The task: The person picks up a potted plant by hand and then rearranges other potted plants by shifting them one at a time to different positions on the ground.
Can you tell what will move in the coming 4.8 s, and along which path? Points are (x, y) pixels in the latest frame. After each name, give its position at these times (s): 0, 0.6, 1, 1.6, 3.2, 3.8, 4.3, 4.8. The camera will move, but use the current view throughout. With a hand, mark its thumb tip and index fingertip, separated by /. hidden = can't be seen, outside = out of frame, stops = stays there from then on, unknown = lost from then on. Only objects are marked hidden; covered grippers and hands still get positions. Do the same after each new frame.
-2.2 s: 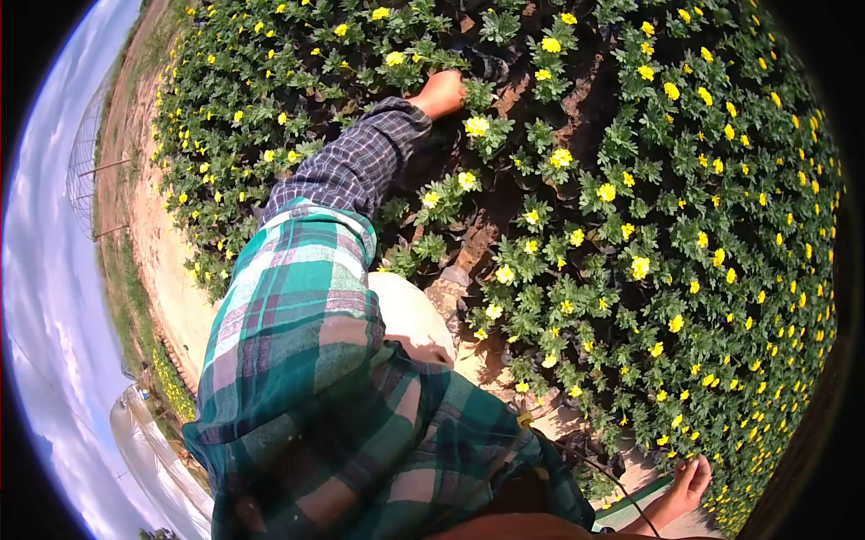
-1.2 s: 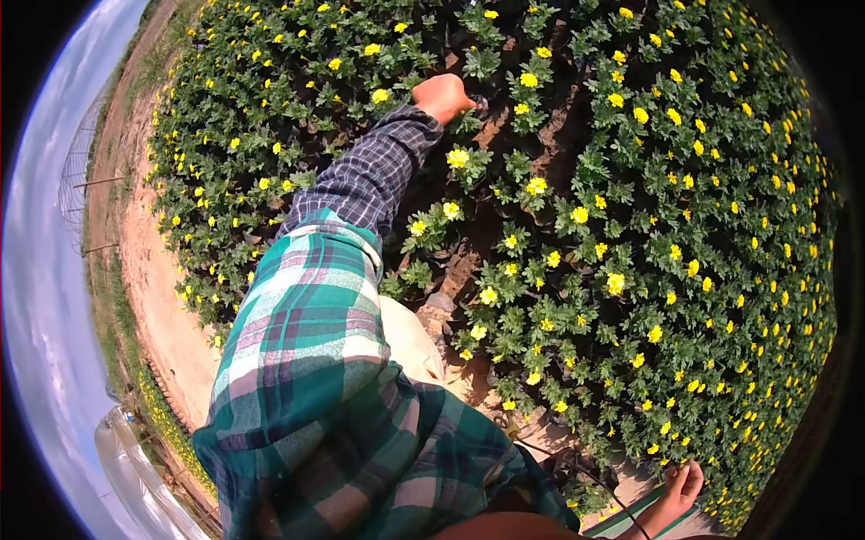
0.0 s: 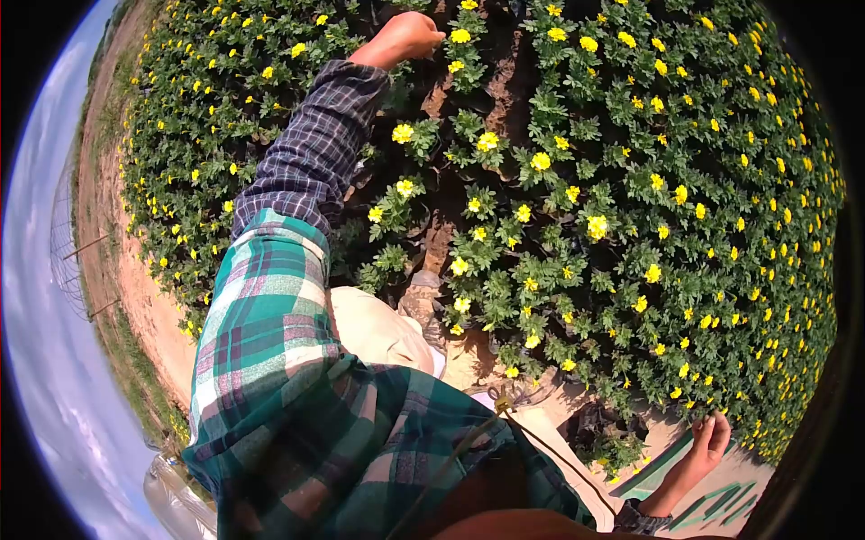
left hand: (441, 40)/(430, 43) (439, 93)/(438, 92) (429, 91)/(425, 89) (514, 37)/(510, 34) (539, 48)/(530, 29) unknown
right hand: (713, 420)/(715, 412) (714, 419)/(716, 410) (714, 415)/(717, 407) (716, 408)/(718, 402) (621, 419)/(625, 413) unknown

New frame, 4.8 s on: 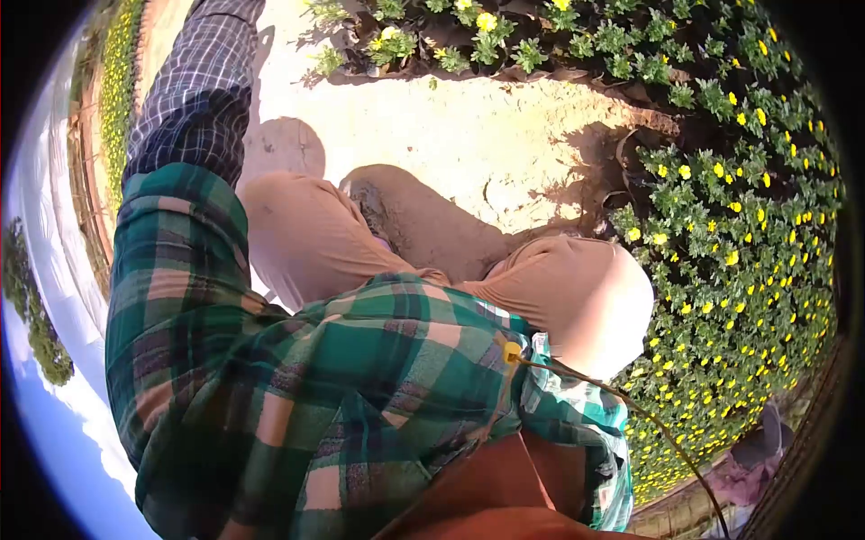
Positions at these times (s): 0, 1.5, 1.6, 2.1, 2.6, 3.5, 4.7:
small marigold in black bag pot: hidden hidden (290, 60) (324, 18) (323, 17) (321, 17) (328, 17)
yellow marigold in black bag pot: hidden hidden hidden hidden (684, 164) (437, 132) (445, 88)
left hand: outside (295, 39)/(282, 39) (305, 35)/(291, 34) (318, 37)/(304, 37) (319, 36)/(304, 39) (321, 37)/(303, 39) (233, 100)/(235, 98)
right hand: (545, 287)/(546, 287) (355, 121)/(354, 114) (357, 122)/(357, 116) (617, 145)/(621, 144) (664, 141)/(670, 148) (428, 128)/(427, 120) (565, 175)/(574, 173)

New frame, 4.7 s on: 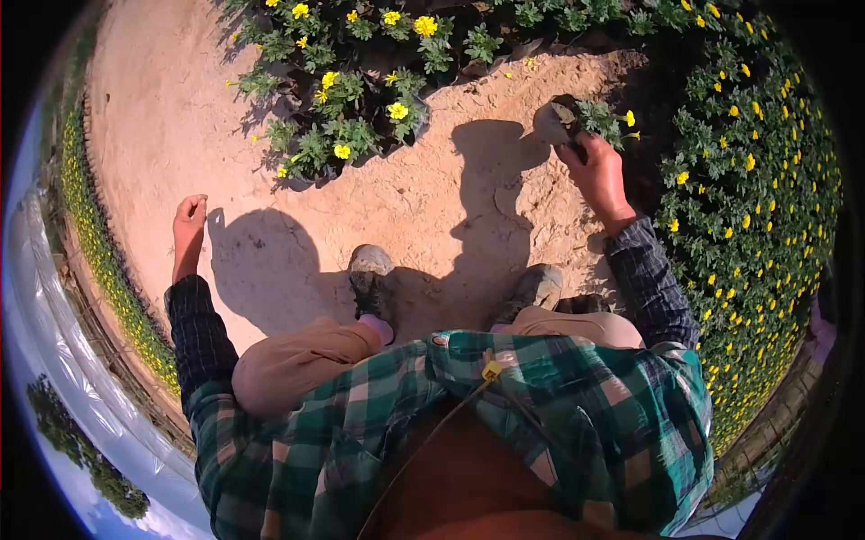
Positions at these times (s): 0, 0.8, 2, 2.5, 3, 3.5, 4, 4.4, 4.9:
small budding marigold in black pot: (578, 124) (493, 101) stops
small green plant in black pot: hidden (668, 119) (541, 89) stops
small yellow marigold in black pot: hidden hidden hidden (683, 82) (626, 105) (611, 87) (595, 68) stops
small yellow marigold in black pot: hidden hidden hidden hidden hidden (659, 81) (639, 67) stops
small yellow marigold in black pot: hidden hidden hidden hidden hidden hidden (711, 83) (706, 78) (659, 70)
left hand: (202, 202)/(204, 199) (291, 303)/(295, 280) (297, 282)/(298, 259) unknown
right hand: (568, 149)/(574, 144) (655, 118)/(670, 118) (681, 105)/(679, 100) (678, 83)/(679, 84) (630, 107)/(637, 96) (654, 85)/(660, 86) (683, 96)/(692, 85) (686, 87)/(688, 85) (706, 82)/(709, 68)

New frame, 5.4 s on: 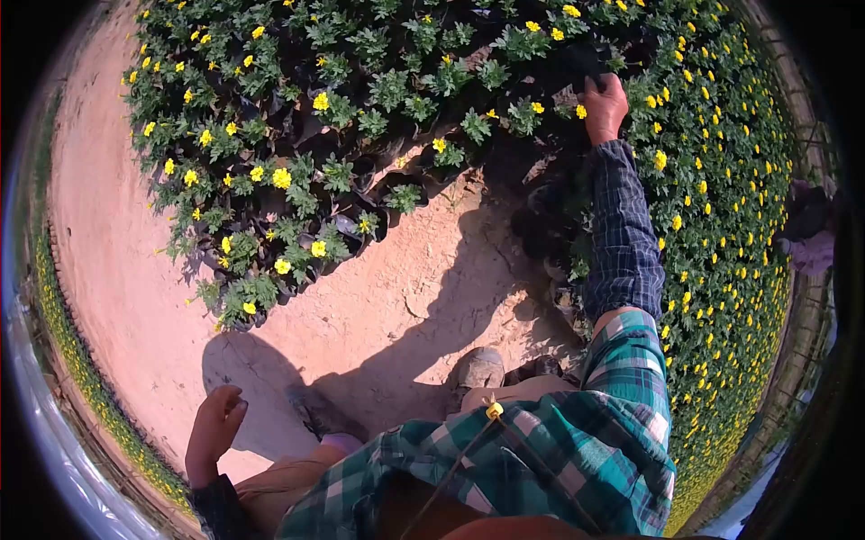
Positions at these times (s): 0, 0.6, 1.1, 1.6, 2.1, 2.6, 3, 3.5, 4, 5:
pale yellow marigold in black pot: (584, 70) (307, 327) (265, 347) stops
pale yellow marigold in black pot: hidden hidden hidden (551, 224) (539, 218) (367, 276) (311, 314) stops
small yellow marigold in black pot: hidden hidden hidden hidden hidden hidden hidden (577, 196) (371, 272) (364, 282)
left hand: (243, 409)/(238, 392) (184, 410)/(170, 393) (183, 434)/(171, 413) (202, 431)/(195, 408) (211, 436)/(199, 411) (209, 422)/(199, 401) (219, 417)/(211, 394) (230, 416)/(224, 389) (233, 413)/(226, 389) (239, 399)/(237, 377)
right hand: (584, 79)/(594, 82) (324, 344)/(319, 339) (316, 355)/(309, 350) (549, 232)/(566, 217) (553, 227)/(565, 215) (394, 291)/(399, 283) (355, 317)/(348, 308) (565, 203)/(573, 198) (415, 271)/(412, 263) (472, 238)/(477, 235)

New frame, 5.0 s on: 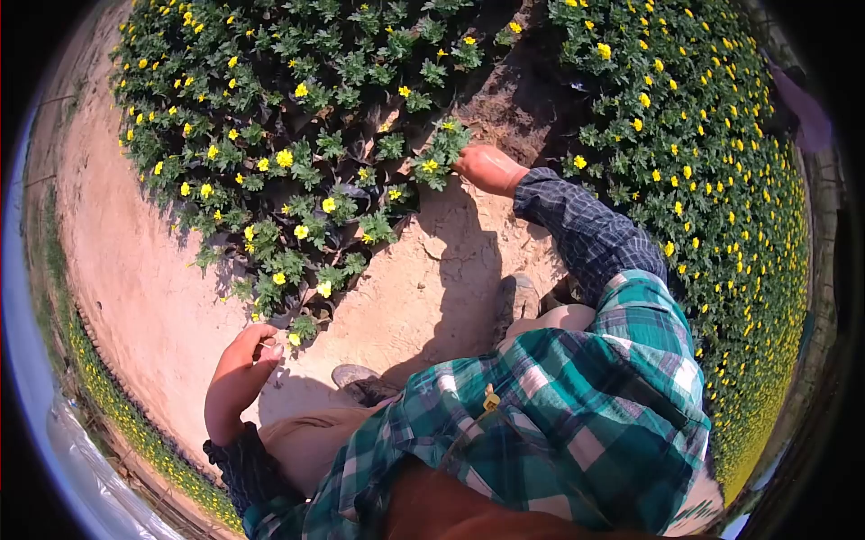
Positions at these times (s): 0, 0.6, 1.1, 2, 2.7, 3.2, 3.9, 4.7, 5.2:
large-bloomed marigold in black pot: (596, 59) (592, 60) (564, 68) (493, 91) stops
small yellow marigold in black pot: hidden hidden hidden (556, 31) (544, 43) (526, 60) (526, 60) (526, 60) hidden
small leafy marigold in black pot: hidden hidden hidden hidden hidden (576, 17) (557, 29) (560, 18) (357, 339)
left hand: (277, 356)/(273, 338) (279, 356)/(274, 341) (282, 347)/(277, 341) (276, 376)/(275, 372) (281, 355)/(282, 350) (285, 349)/(287, 346) (282, 351)/(284, 347) (299, 382)/(297, 377) (264, 404)/(253, 389)
right hand: (463, 169)/(466, 166) (556, 85)/(565, 69) (538, 96)/(546, 93) (539, 39)/(546, 39) (532, 72)/(532, 59) (568, 45)/(572, 35) (566, 42)/(562, 35) (569, 35)/(575, 34) (405, 322)/(394, 315)

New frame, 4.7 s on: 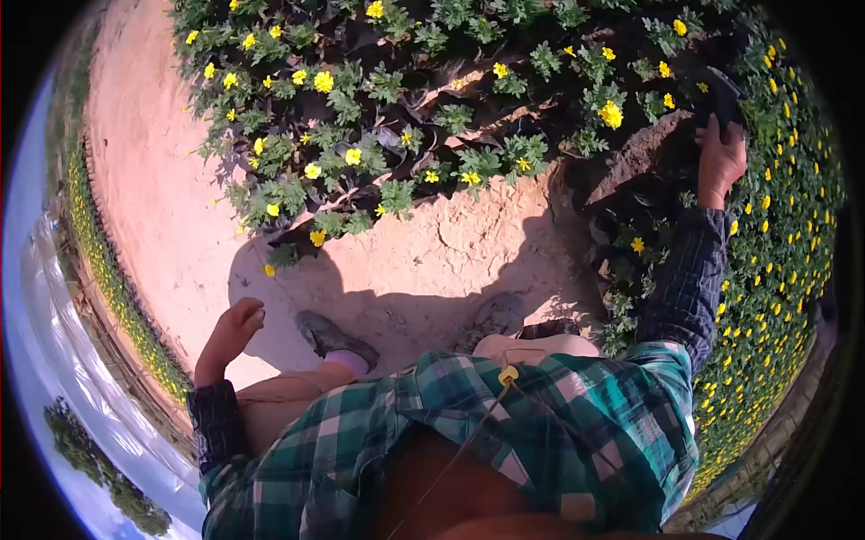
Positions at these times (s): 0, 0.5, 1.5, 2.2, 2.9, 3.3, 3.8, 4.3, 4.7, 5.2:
small leafy marigold in black pot: (716, 97) (329, 314) (297, 291) stops
small yellow marigold in black pot: hidden hidden (600, 240) (353, 259) stops
small green plant in black pot: hidden hidden hidden hidden (623, 229) (578, 221) (409, 252) stops
small budding marigold in black pot: hidden hidden hidden hidden hidden hidden hidden (671, 187) (550, 180) (534, 176)
left hand: (261, 316)/(261, 308) (219, 338)/(214, 317) (236, 340)/(237, 314) (240, 332)/(238, 305) (239, 335)/(239, 313) (240, 325)/(240, 312) (241, 316)/(244, 305) (251, 310)/(255, 299) (249, 303)/(253, 292) (246, 306)/(246, 304)
right hand: (711, 116)/(717, 118) (383, 311)/(375, 302) (577, 251)/(611, 241) (383, 273)/(382, 269) (614, 234)/(636, 230) (571, 238)/(583, 239) (523, 220)/(523, 208) (651, 202)/(653, 202) (551, 228)/(550, 220) (671, 192)/(691, 195)

